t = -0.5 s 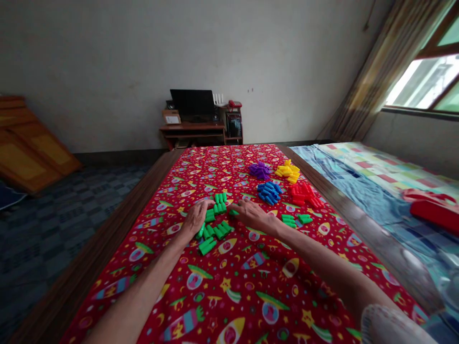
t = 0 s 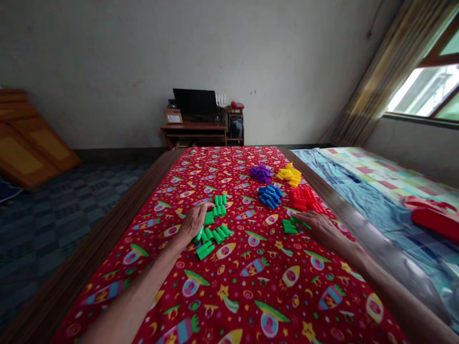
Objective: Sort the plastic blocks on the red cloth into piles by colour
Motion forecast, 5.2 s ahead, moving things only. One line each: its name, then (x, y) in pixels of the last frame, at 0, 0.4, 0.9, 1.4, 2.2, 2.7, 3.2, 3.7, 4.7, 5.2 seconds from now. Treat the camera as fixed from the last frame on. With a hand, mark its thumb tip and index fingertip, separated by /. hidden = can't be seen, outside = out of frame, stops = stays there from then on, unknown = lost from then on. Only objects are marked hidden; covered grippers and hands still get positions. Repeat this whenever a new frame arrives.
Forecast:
green plastic block: (290, 227) (298, 220) (298, 220) hidden hidden hidden hidden hidden hidden hidden
green plastic block: (219, 210) (219, 210) (237, 214) hidden hidden hidden hidden hidden hidden hidden
green plastic block: (220, 200) (220, 200) (220, 200) (220, 200) (249, 207) (282, 220) hidden hidden hidden hidden
green plastic block: (208, 218) (208, 218) (208, 218) (208, 218) (208, 218) (210, 214) (268, 220) (284, 217) (284, 217) hidden
green plastic block: (222, 233) (222, 233) (222, 233) (222, 233) (222, 233) (222, 233) (222, 233) (222, 233) (235, 230) (257, 231)
left hand: (206, 204)/(215, 209) (205, 203)/(212, 202) (203, 204)/(209, 203) (203, 204)/(209, 204) (209, 208)/(214, 208) (215, 217)/(215, 211) (229, 238)/(236, 218) (209, 231)/(215, 221) (240, 234)/(244, 223) (248, 239)/(247, 222)
right hand: (297, 223)/(292, 220) (242, 213)/(242, 215) (236, 219)/(233, 216) unknown

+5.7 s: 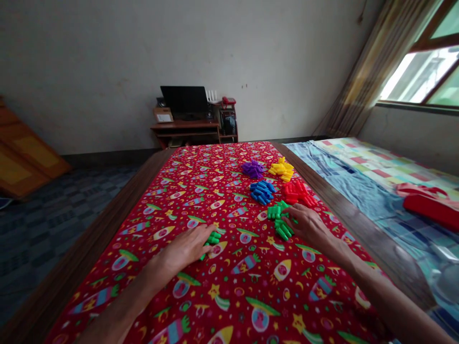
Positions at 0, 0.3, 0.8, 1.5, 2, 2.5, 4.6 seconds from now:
green plastic block: (213, 238) (230, 231) (274, 214) hidden hidden hidden hidden
green plastic block: hidden hidden (214, 259) (273, 223) (280, 218) hidden hidden
left hand: (208, 247)/(215, 233) (230, 238)/(231, 230) (208, 262)/(215, 247) (271, 226)/(271, 221) (265, 221)/(267, 218) (263, 223)/(267, 225) (262, 223)/(268, 227)
right hand: (284, 219)/(283, 220) (250, 242)/(240, 230) (270, 221)/(265, 212) (295, 207)/(287, 205) (305, 166)/(300, 170) unknown

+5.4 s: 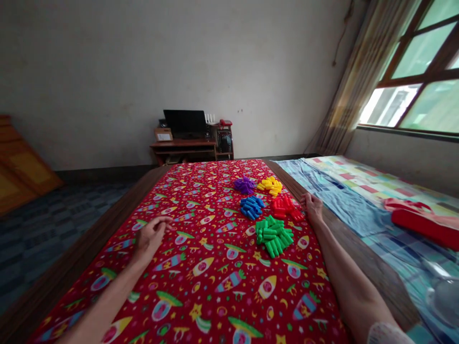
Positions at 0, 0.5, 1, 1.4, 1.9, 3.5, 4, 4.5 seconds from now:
bunch of purple plastic blocks: (245, 185) (245, 185) (245, 185) (245, 185) (245, 185) (245, 185) (219, 190) (208, 195)
bunch of yellow plastic blocks: (270, 185) (270, 185) (270, 185) (270, 185) (270, 185) (268, 186) (235, 196) (226, 202)
left hand: (166, 224)/(170, 222) (121, 236)/(119, 234) (120, 238)/(118, 233) (104, 245)/(86, 242) (107, 243)/(89, 241) (119, 240)/(114, 235) (121, 237)/(118, 234) (119, 238)/(119, 236)
right hand: (305, 190)/(302, 197) (302, 196)/(299, 200) (302, 200)/(299, 199) (302, 200)/(299, 199) (301, 199)/(298, 200) (275, 171)/(270, 177) (233, 179)/(229, 184) (214, 181)/(211, 189)

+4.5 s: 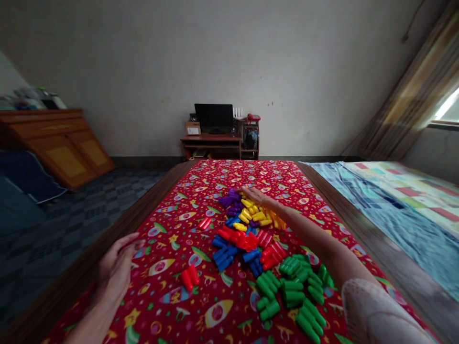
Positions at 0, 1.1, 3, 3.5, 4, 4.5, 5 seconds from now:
bunch of purple plastic blocks: (232, 203) (210, 222) hidden hidden hidden hidden hidden
bunch of yellow plastic blocks: (252, 214) (219, 235) hidden hidden hidden hidden hidden
bunch of blue plastic blocks: (231, 251) (208, 276) hidden hidden hidden hidden hidden
left hand: (136, 243)/(136, 240) (259, 330)/(269, 287) (182, 225)/(177, 207) (181, 205)/(181, 201) (186, 266)/(193, 228) (195, 238)/(194, 219) (223, 306)/(234, 278)
right hand: (241, 187)/(236, 194) (251, 229)/(242, 216) unknown

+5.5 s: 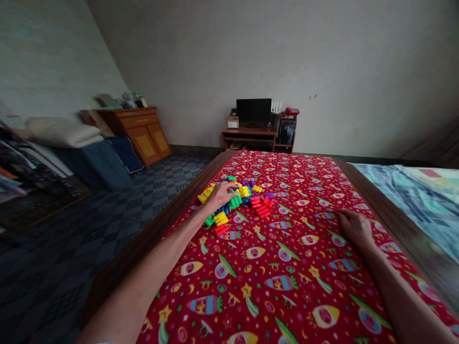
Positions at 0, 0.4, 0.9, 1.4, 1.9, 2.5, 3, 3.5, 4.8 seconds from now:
left hand: (236, 195)/(238, 188) (228, 181)/(227, 181) (237, 195)/(240, 185) (260, 221)/(264, 208) (216, 191)/(218, 185) (237, 205)/(236, 187) (229, 171)/(232, 174) (233, 183)/(238, 182) (267, 178)/(267, 177)
right hand: (339, 214)/(336, 212) (338, 213)/(334, 212) (326, 207)/(321, 205) (271, 229)/(274, 242) (244, 197)/(240, 191) (348, 219)/(343, 216) (344, 217)/(340, 215) (345, 217)/(340, 215) (344, 216)/(336, 213)

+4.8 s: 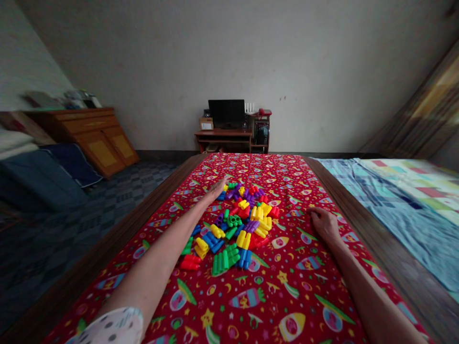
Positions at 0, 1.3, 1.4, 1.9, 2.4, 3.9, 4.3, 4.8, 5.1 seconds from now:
left hand: (236, 183)/(237, 181) (239, 255)/(233, 215) (251, 241)/(246, 203) (261, 177)/(263, 180) unknown
right hand: (312, 213)/(305, 211) (312, 213)/(305, 211) (312, 213)/(305, 211) (311, 212)/(304, 210) (312, 212)/(304, 209) (305, 213)/(298, 211) (301, 205)/(296, 201) (299, 192)/(297, 188) (311, 189)/(315, 183)

